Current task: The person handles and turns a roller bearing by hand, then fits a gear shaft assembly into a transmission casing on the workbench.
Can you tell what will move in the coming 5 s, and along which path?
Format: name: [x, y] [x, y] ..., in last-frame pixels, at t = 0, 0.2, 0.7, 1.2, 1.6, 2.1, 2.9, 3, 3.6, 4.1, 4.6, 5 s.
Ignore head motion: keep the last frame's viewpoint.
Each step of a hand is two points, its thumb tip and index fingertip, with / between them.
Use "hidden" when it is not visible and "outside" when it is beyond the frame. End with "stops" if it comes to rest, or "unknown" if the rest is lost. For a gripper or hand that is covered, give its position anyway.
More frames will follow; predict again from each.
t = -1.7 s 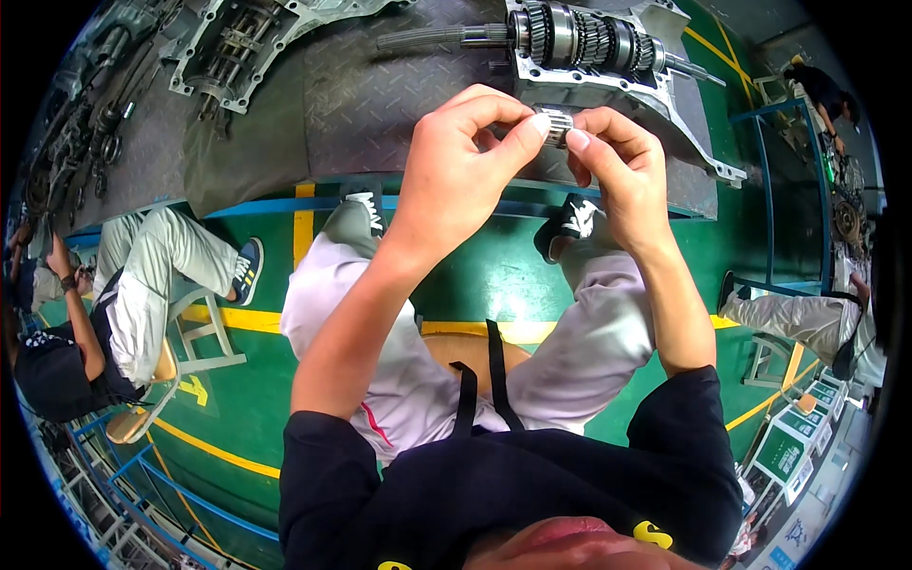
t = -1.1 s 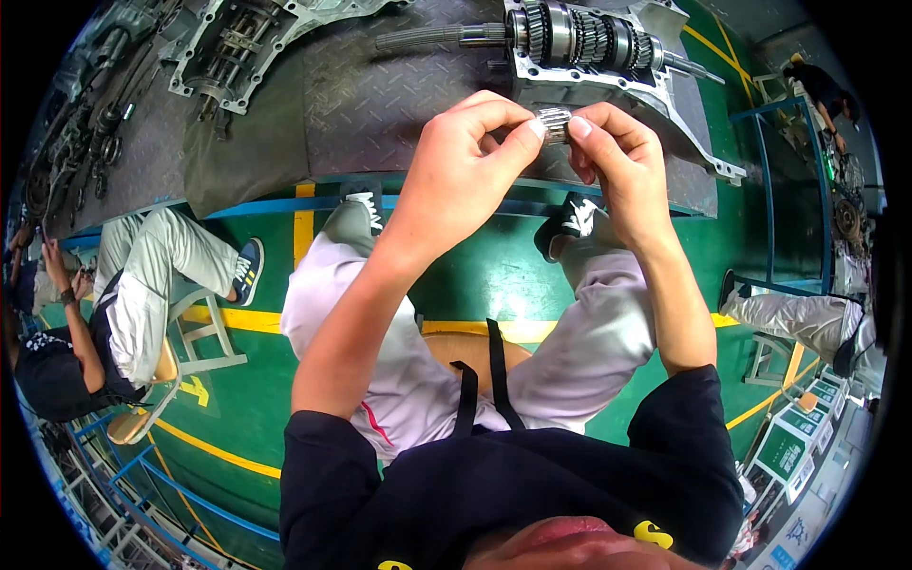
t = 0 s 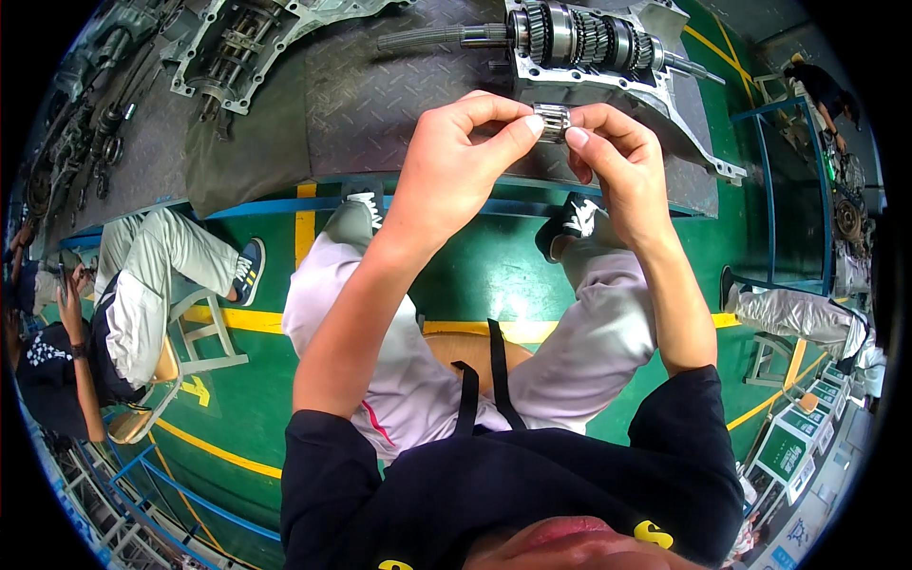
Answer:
small metal needle roller bearing: [550, 121] [550, 120] [552, 116] [560, 118] [562, 117] [551, 123] [557, 120] [555, 131] [547, 148] [545, 138] [547, 124] [560, 121]
left hand: [533, 127]/[534, 124] [535, 126]/[535, 124] [541, 134]/[537, 125] [543, 147]/[544, 126] [543, 131]/[537, 117] [528, 121]/[533, 123] [517, 105]/[520, 116] [518, 105]/[520, 116] [514, 105]/[519, 115] [521, 119]/[520, 117] [548, 134]/[546, 126] [548, 128]/[547, 116]
right hand: [569, 135]/[560, 130] [568, 137]/[560, 128] [567, 136]/[560, 125] [582, 114]/[569, 125] [569, 128]/[562, 125] [550, 148]/[547, 133] [557, 139]/[556, 132] [559, 136]/[558, 136] [550, 143]/[551, 144] [549, 149]/[548, 145] [553, 151]/[552, 128] [547, 147]/[557, 110]

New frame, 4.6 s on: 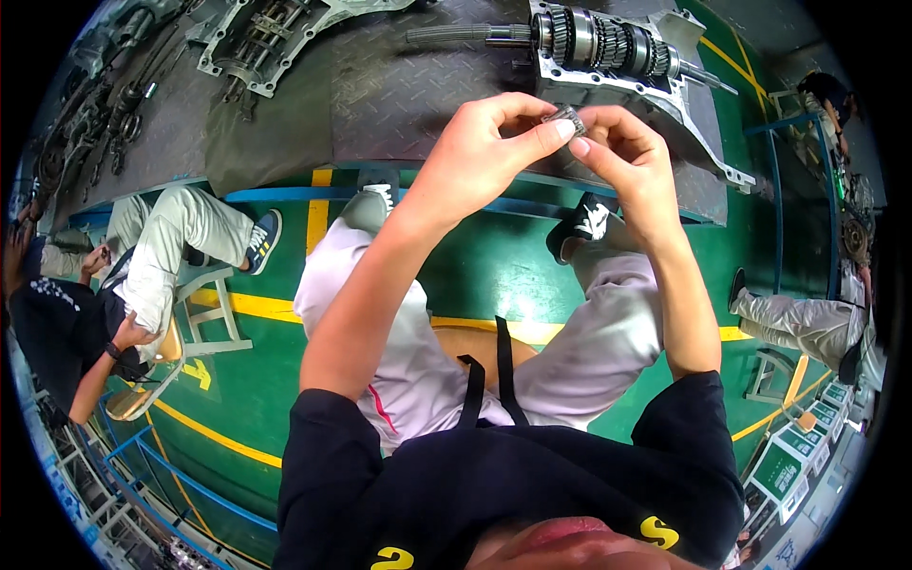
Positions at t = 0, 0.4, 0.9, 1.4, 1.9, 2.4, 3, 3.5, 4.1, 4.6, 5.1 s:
small metal needle roller bearing: [566, 123] [578, 120] [572, 128] [556, 112] [549, 95] [550, 108] [527, 77] [528, 69] [535, 71] stops
left hand: [566, 131]/[564, 124] [566, 124]/[565, 115] [558, 118]/[566, 129] [538, 105]/[551, 116] [534, 94]/[554, 109] [524, 90]/[552, 101] [495, 72]/[527, 55] [496, 68]/[523, 48] [501, 67]/[526, 52] [504, 69]/[526, 57] [518, 76]/[531, 61]
right hand: [570, 148]/[570, 126] [564, 144]/[576, 109] [571, 141]/[575, 120] [573, 120]/[570, 109] [554, 120]/[563, 100] [563, 123]/[564, 92] [545, 168]/[545, 96] [530, 168]/[530, 87] [533, 164]/[529, 90] [538, 158]/[541, 80] [548, 155]/[548, 82]

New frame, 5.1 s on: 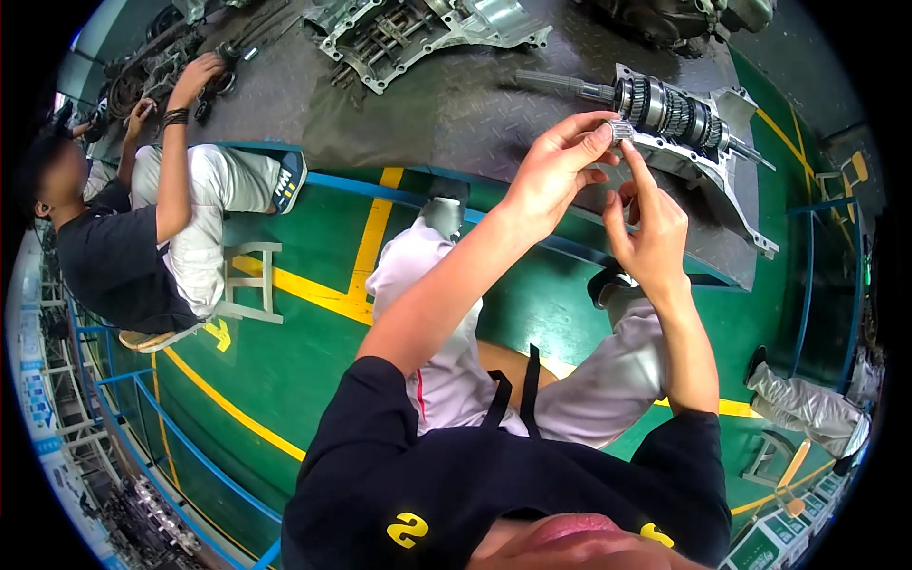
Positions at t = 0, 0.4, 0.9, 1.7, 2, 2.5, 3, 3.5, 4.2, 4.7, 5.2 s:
small metal needle roller bearing: [620, 131] [624, 133] [629, 133] [627, 139] [646, 163] [641, 157] stops
left hand: [605, 131]/[615, 120] [610, 135]/[618, 123] [617, 131]/[625, 128] [631, 150]/[635, 138] [641, 164]/[640, 158] [636, 162]/[634, 154] [632, 159]/[636, 160] [635, 164]/[631, 166] [635, 170]/[642, 171] stops
right hand: [615, 199]/[626, 141] [623, 198]/[630, 143] [627, 194]/[633, 144] [622, 186]/[638, 138] [642, 184]/[651, 156] [648, 178]/[653, 155] [641, 178]/[654, 144] [640, 178]/[653, 149] [635, 182]/[645, 153] stops

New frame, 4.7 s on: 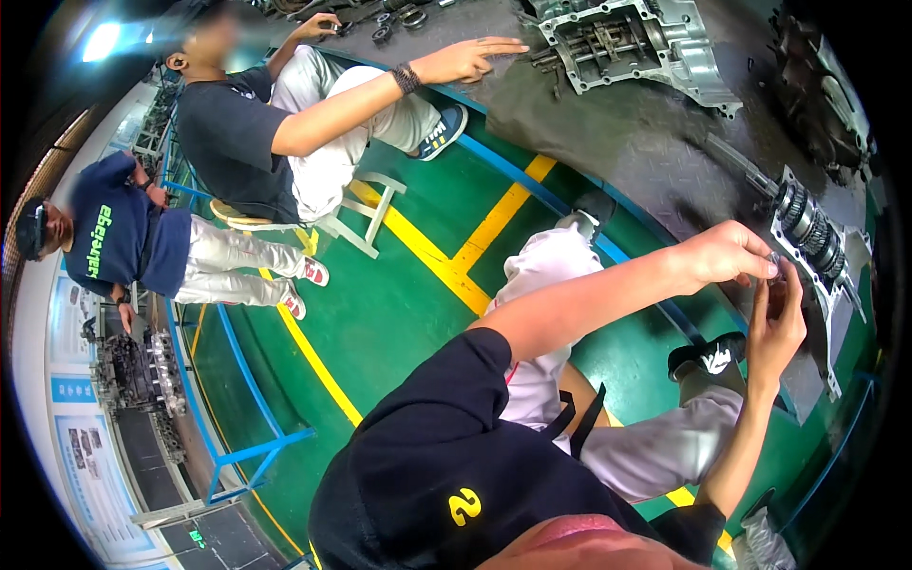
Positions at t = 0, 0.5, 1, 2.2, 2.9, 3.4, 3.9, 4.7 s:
small metal needle roller bearing: [775, 265] [776, 263] [775, 263] [758, 268] [715, 273] [704, 279] [715, 285] [741, 282]
left hand: [772, 271]/[777, 273] [774, 269]/[776, 273] [775, 269]/[775, 274] [750, 243]/[750, 245] [497, 53]/[494, 47] [490, 59]/[478, 55] [485, 56]/[481, 49] [741, 249]/[744, 239]
right hand: [767, 278]/[785, 256] [766, 279]/[783, 256] [766, 279]/[784, 256] [744, 278]/[768, 267] [707, 287]/[729, 270] [698, 296]/[719, 290] [708, 300]/[727, 289] [738, 293]/[740, 265]

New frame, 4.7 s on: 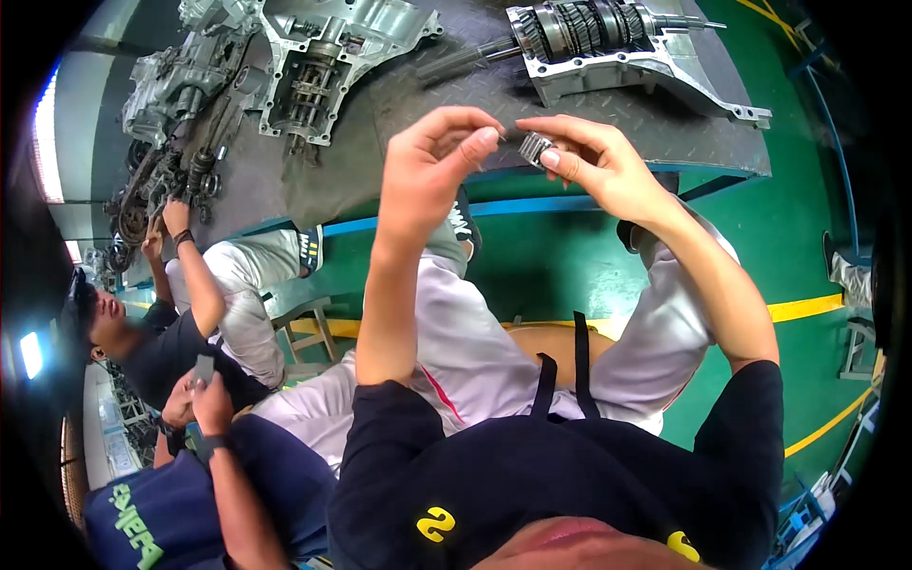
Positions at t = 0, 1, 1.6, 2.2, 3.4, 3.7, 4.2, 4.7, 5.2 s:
small metal needle roller bearing: [537, 150] [546, 158] [543, 172] [522, 181] [400, 282] [375, 255] hidden hidden hidden
left hand: [488, 134]/[489, 121] [456, 124]/[461, 117] [285, 129]/[277, 117] [523, 201]/[510, 170] [400, 281]/[407, 284] [370, 257]/[382, 255] [377, 269]/[386, 265] [352, 271]/[366, 263] [358, 270]/[369, 264]
right hand: [540, 163]/[524, 138] [546, 160]/[550, 154] [543, 175]/[557, 170] [532, 178]/[539, 167] [550, 201]/[548, 185] [559, 205]/[558, 187] [558, 208]/[555, 189] stops

